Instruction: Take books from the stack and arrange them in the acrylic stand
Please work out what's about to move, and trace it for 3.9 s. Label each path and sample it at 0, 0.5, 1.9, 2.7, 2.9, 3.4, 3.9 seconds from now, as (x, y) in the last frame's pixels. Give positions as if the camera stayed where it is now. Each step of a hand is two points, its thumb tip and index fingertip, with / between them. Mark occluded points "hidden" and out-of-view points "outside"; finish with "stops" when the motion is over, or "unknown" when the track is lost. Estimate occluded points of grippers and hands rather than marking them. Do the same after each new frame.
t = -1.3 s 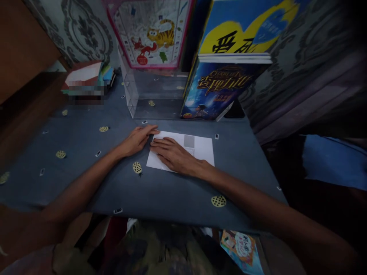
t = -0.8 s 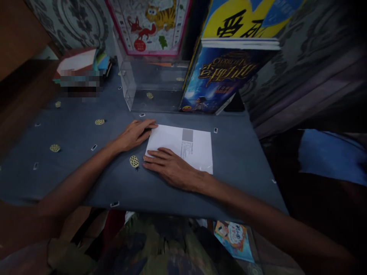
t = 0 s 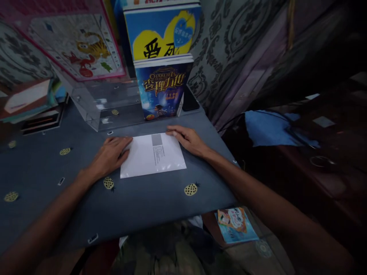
white booklet with gray square: (153, 154) (153, 154) (153, 154) (153, 154) (149, 152) (149, 153) (141, 159)
left hand: (129, 150)/(135, 140) (167, 148)/(178, 145) (131, 179)/(141, 165) (131, 172)/(140, 162) (126, 169)/(142, 160) (128, 169)/(134, 172) (116, 159)/(120, 160)
right hand: (172, 132)/(165, 128) (174, 131)/(166, 125) (166, 147)/(160, 140) (179, 184)/(166, 178) (178, 180)/(167, 173) (176, 161)/(169, 153) (169, 136)/(170, 137)

